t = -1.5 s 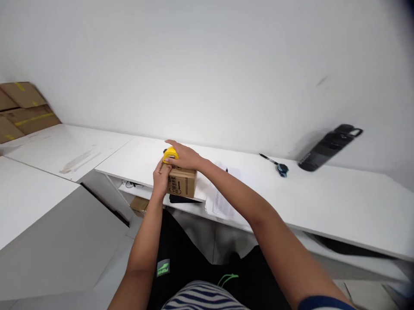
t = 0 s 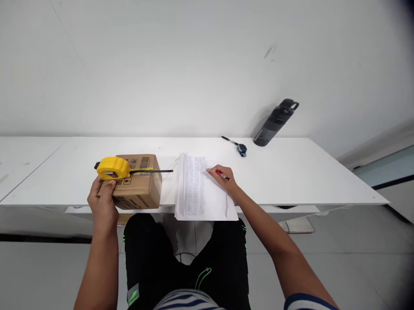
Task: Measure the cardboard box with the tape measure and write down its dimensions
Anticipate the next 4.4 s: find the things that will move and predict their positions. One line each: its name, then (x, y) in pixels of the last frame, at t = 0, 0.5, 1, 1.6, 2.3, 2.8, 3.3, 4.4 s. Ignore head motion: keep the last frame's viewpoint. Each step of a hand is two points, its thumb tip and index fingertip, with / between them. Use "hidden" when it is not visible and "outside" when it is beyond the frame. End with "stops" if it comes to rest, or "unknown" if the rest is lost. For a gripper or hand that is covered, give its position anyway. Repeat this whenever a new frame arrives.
small cardboard box with yellow tape: (136, 183) (141, 180) (140, 181) (140, 181) (140, 181) (140, 181) (138, 184) (135, 191)
yellow tape measure: (113, 169) (112, 168) (113, 169) (113, 168) (113, 168) (113, 168) (113, 170) (166, 171)
red and black pen: (222, 175) (224, 174) (222, 176) (224, 175) (225, 175) (225, 174) (226, 176) (190, 181)
right hand: (212, 169)/(215, 175) (209, 171)/(213, 181) (208, 173)/(209, 181) (210, 172)/(212, 181) (210, 172)/(211, 181) (211, 172)/(214, 181) (213, 170)/(211, 174) (165, 180)/(162, 162)

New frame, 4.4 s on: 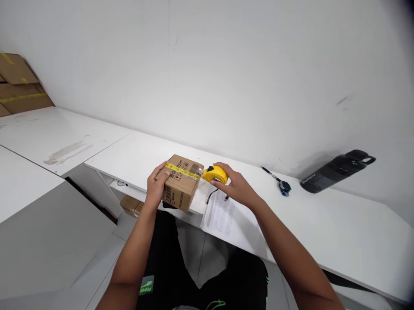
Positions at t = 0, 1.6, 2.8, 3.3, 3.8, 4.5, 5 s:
yellow tape measure: (215, 175) (193, 155) (207, 177) (214, 182) (195, 166) (193, 149) (200, 163)
left hand: (168, 172)/(166, 163) (166, 178)/(148, 172) (171, 171)/(169, 174) (171, 171)/(169, 173) (170, 171)/(167, 173) (167, 175)/(165, 174) (153, 178)/(153, 168)
right hand: (214, 181)/(213, 166) (189, 160)/(193, 149) (205, 183)/(206, 167) (211, 187)/(214, 171) (194, 172)/(196, 156) (189, 151)/(196, 139) (203, 164)/(205, 156)

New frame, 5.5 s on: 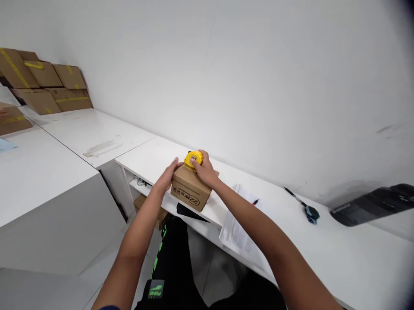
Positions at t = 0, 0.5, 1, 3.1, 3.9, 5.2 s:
small cardboard box with yellow tape: (191, 187) (195, 190) (195, 183) (195, 174) (203, 165) (203, 165)
yellow tape measure: (194, 159) (192, 166) (228, 177) (301, 196) (247, 234) (226, 191)
red and black pen: (255, 203) (255, 203) (255, 203) (255, 203) (255, 203) (283, 218)
left hand: (181, 162)/(185, 164) (187, 172)/(183, 164) (189, 170)/(183, 163) (186, 166)/(182, 160) (250, 240)/(239, 220) (231, 196)/(230, 186)
right hand: (191, 159)/(196, 151) (192, 171)/(191, 158) (228, 182)/(226, 166) (295, 191)/(301, 186) (276, 240)/(254, 217) (265, 210)/(274, 222)

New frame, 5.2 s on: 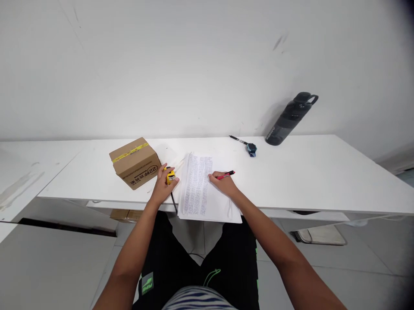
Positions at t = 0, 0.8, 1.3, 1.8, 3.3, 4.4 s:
yellow tape measure: (170, 177) (170, 183) (169, 182) (168, 181) (165, 184) (164, 185)
left hand: (176, 179)/(174, 170) (169, 175)/(170, 172) (171, 177)/(173, 175) (169, 182)/(173, 174) (158, 172)/(163, 176) (159, 172)/(160, 178)

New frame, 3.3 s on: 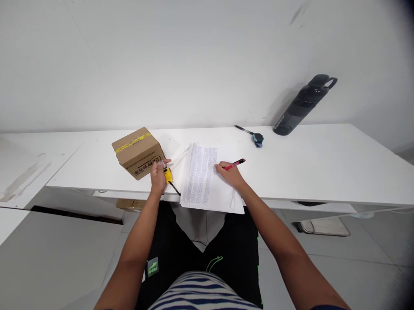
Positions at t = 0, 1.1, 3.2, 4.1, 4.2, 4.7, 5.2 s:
small cardboard box with yellow tape: (138, 153) (138, 153) (138, 153) (148, 173) (142, 179) stops
yellow tape measure: (167, 174) (166, 175) (161, 190) (206, 215) (212, 219) (171, 161) (173, 155)
red and black pen: (232, 165) (232, 168) (200, 172) (206, 167) stops
left hand: (160, 162)/(165, 166) (161, 162)/(162, 168) (150, 175)/(161, 176) (151, 191)/(147, 159) (149, 186)/(146, 163) (102, 169)/(97, 181) (125, 169)/(128, 176)
right hand: (215, 166)/(221, 173) (215, 164)/(217, 169) (196, 167)/(196, 157) unknown

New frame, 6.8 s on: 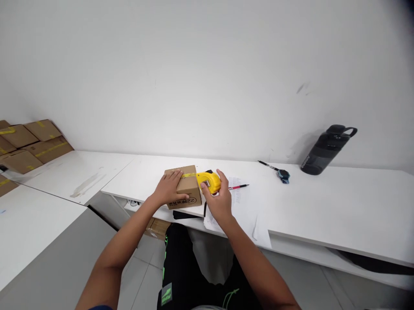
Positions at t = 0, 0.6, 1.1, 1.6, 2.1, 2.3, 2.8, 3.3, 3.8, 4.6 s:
small cardboard box with yellow tape: (184, 187) (164, 197) (164, 195) stops
yellow tape measure: (209, 182) (153, 175) (168, 179) (187, 177) (185, 177) (183, 178) stops
left hand: (188, 193)/(183, 172) (145, 193)/(141, 183) (154, 191)/(148, 183) stops
right hand: (203, 184)/(215, 171) (153, 181)/(147, 169) (166, 185)/(158, 177) (188, 182)/(181, 173) (186, 182)/(178, 173) (185, 182)/(177, 174) (179, 183)/(172, 173) (185, 181)/(177, 173) stops

